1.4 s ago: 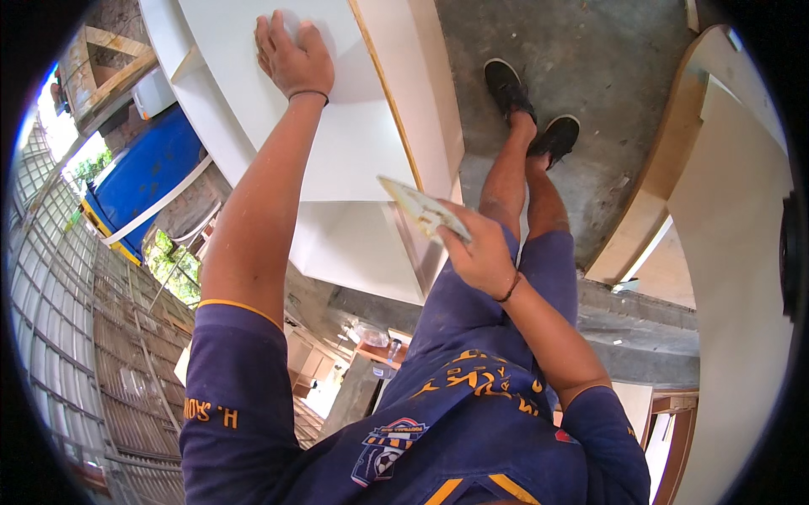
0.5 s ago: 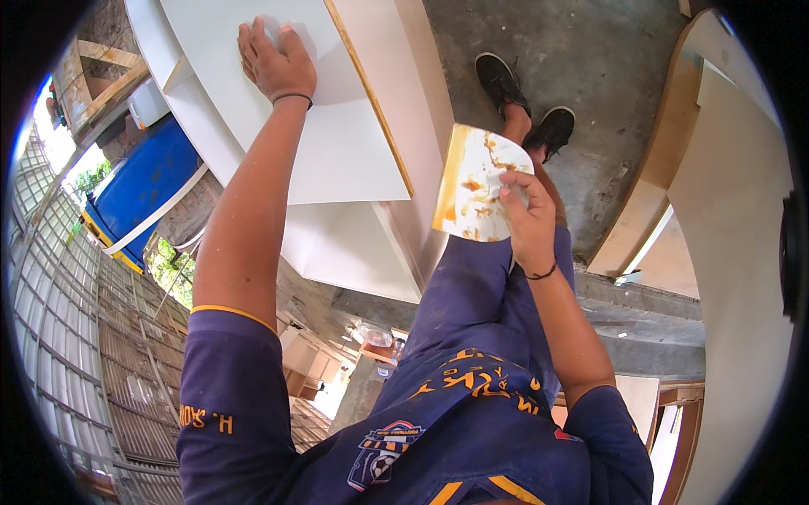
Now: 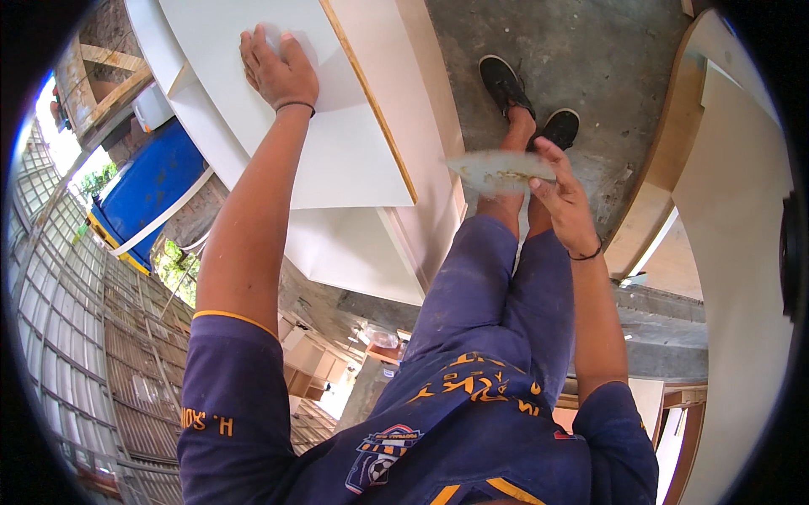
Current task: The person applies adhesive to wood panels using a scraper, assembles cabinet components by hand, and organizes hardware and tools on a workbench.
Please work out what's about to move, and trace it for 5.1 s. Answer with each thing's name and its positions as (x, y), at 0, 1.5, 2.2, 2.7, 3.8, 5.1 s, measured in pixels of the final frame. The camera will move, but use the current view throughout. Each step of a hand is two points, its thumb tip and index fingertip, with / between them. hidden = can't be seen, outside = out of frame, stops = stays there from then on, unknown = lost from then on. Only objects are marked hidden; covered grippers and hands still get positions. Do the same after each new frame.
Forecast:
white glue-stained scraper: (501, 170) (434, 177) (441, 154) (422, 110) (372, 53) (399, 37)
right hand: (536, 180)/(529, 161) (435, 180)/(455, 157) (445, 157)/(471, 142) (427, 112)/(454, 100) (378, 47)/(412, 38) (401, 33)/(435, 28)

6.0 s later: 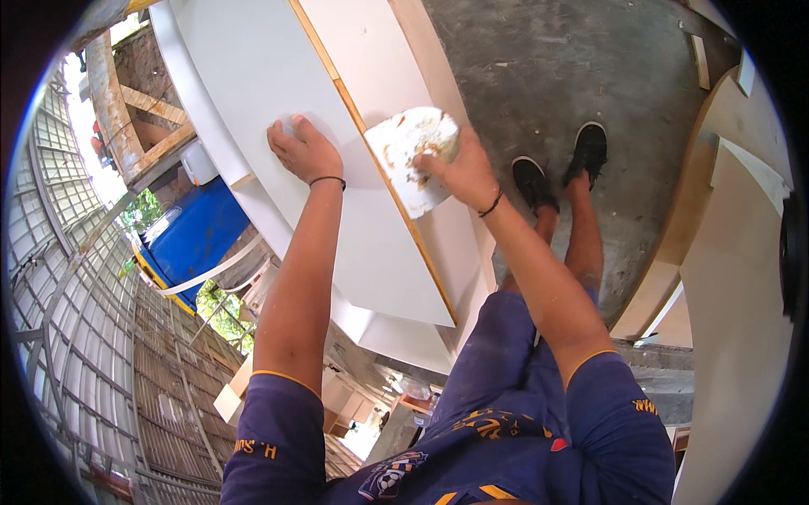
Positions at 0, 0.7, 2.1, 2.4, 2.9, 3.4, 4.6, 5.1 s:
white glue-stained scraper: (412, 158) (387, 105) (377, 54) (492, 48) outside hidden hidden hidden
left hand: (297, 117)/(279, 123) (297, 127)/(277, 133) (318, 133)/(295, 133) (333, 130)/(306, 130) (353, 132)/(323, 131) (253, 17)/(215, 73) unknown
right hand: (421, 159)/(450, 140) (395, 105)/(427, 91) (378, 55)/(408, 47) (500, 48)/(518, 48) outside unknown

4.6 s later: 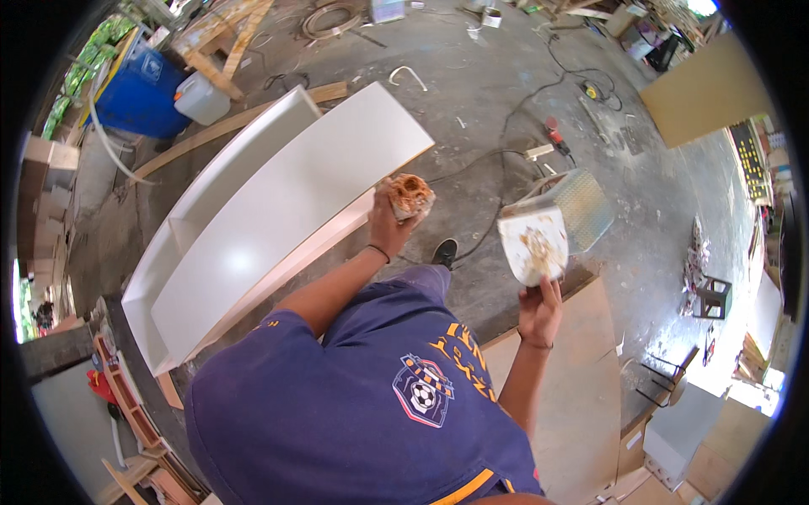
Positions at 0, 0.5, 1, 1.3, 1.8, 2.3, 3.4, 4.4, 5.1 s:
white glue-stained scraper: (535, 245) (579, 194) (618, 223) (618, 212) (619, 210) hidden hidden hidden hidden
glue-crusted plastic adhesive bottle: (407, 199) hidden hidden hidden (597, 216) hidden hidden hidden hidden
long white laminated wood panel: (278, 208) (278, 208) (278, 208) (278, 208) (278, 208) (278, 208) (273, 225) (261, 206) (199, 221)
left hand: (419, 215)/(390, 180) (561, 213)/(564, 194) (608, 222)/(607, 210) (609, 211)/(605, 204) (587, 233)/(578, 193) (442, 284)/(415, 296) (370, 275)/(369, 281) (253, 237)/(247, 220) (214, 216)/(212, 188)
right hand: (546, 279)/(545, 269) (594, 220)/(590, 215) (637, 254)/(627, 253) (633, 278)/(624, 279) (616, 279)/(608, 281) (539, 191)/(536, 196) (396, 114)/(397, 128) (387, 72)/(405, 73) (295, 103)/(294, 99)

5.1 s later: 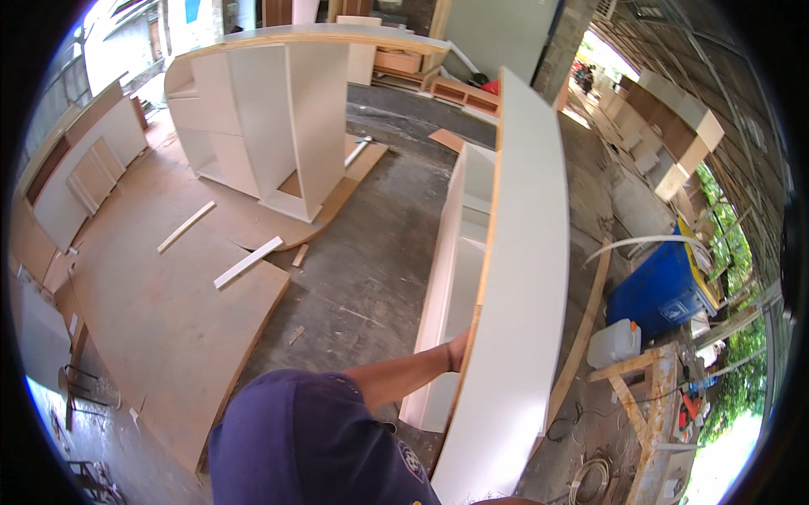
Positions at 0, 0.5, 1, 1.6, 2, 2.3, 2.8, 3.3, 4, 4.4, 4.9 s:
long white laminated wood panel: (521, 290) (563, 206) (461, 118) (368, 47) (336, 30) (322, 27) (304, 33) (320, 34) (345, 42) (344, 45) (366, 34)
left hand: (498, 319)/(519, 333) (523, 237)/(563, 253) (351, 91)/(393, 88) (297, 32)/(320, 22) (284, 20)/(307, 11) (273, 20)/(292, 13) (265, 27)/(280, 21) (257, 45)/(270, 44) (242, 76)/(253, 75) (237, 125)/(246, 126) (292, 140)/(299, 147)
right hand: (520, 433)/(528, 433) (532, 402)/(550, 391) (553, 330)/(574, 318) (579, 166)/(586, 168) (539, 88)/(543, 95) (486, 55)/(484, 63) (439, 33)/(433, 42) (440, 33)/(434, 39) (440, 43)/(441, 50) (443, 48)/(448, 52) (443, 16)/(446, 24)

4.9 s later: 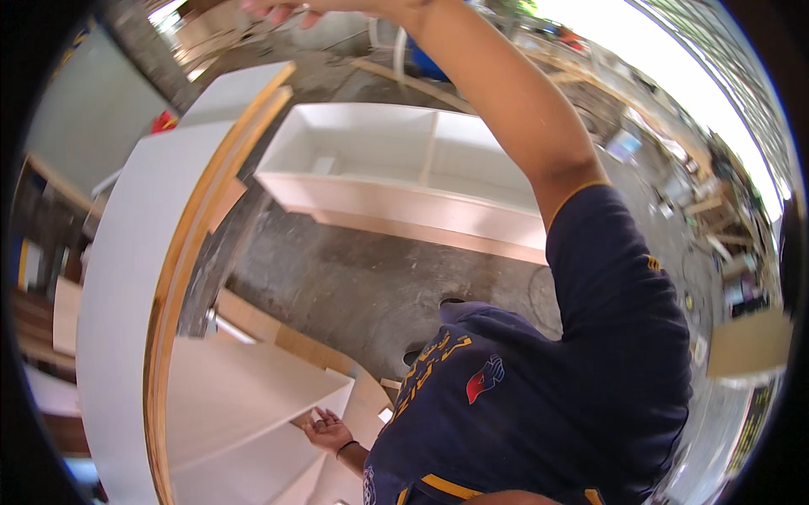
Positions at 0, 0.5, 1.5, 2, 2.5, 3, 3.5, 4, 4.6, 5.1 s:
white glue-stained scraper: hidden (698, 349) (698, 349) (698, 349) (698, 349) (699, 328) (688, 224) (665, 178) (605, 127) (593, 143)
glue-crusted plastic adhesive bottle: hidden (676, 350) (676, 350) (676, 350) (676, 350) (676, 340) (659, 237) (603, 221) (527, 204) (513, 205)
left hand: (300, 430)/(305, 417) (341, 320)/(348, 314) (554, 247)/(544, 240) (589, 228)/(580, 219) (633, 273)/(621, 259) (644, 291)/(630, 272) (653, 263)/(643, 230) (603, 246)/(579, 224) (554, 217)/(518, 192) (557, 199)/(513, 174)
right hand: (249, 6)/(257, 22) (662, 187)/(647, 175) (679, 298)/(673, 296) (672, 333)/(669, 332) (662, 364)/(660, 368) (675, 337)/(678, 335) (648, 258)/(647, 241) (622, 187)/(614, 181) (577, 163)/(564, 155) (576, 174)/(554, 173)

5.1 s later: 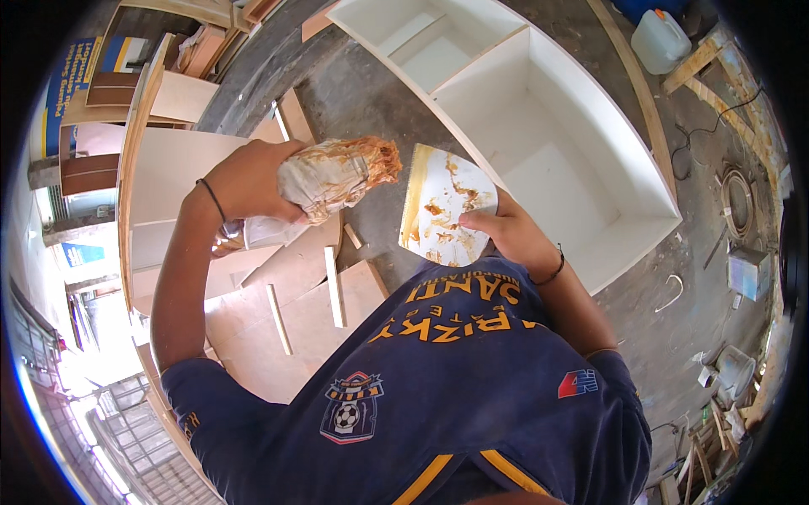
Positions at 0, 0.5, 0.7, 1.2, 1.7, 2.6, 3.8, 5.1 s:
white glue-stained scraper: (447, 206) (453, 207) (451, 205) (449, 202) (442, 201) (413, 190) (269, 132) (458, 29)
glue-crusted plastic adhesive bottle: (319, 184) (313, 187) (313, 187) (311, 186) (310, 187) (310, 180) (354, 167) (389, 165)
left hand: (294, 220)/(307, 158) (295, 224)/(304, 159) (296, 224)/(303, 158) (297, 223)/(299, 155) (299, 224)/(300, 159) (295, 213)/(293, 151) (363, 192)/(349, 150) (401, 185)/(385, 162)
right hand: (463, 219)/(449, 188) (457, 223)/(441, 193) (454, 221)/(437, 191) (451, 220)/(434, 188) (447, 218)/(430, 185) (426, 212)/(414, 177) (414, 142)/(415, 103) (518, 88)/(486, 77)

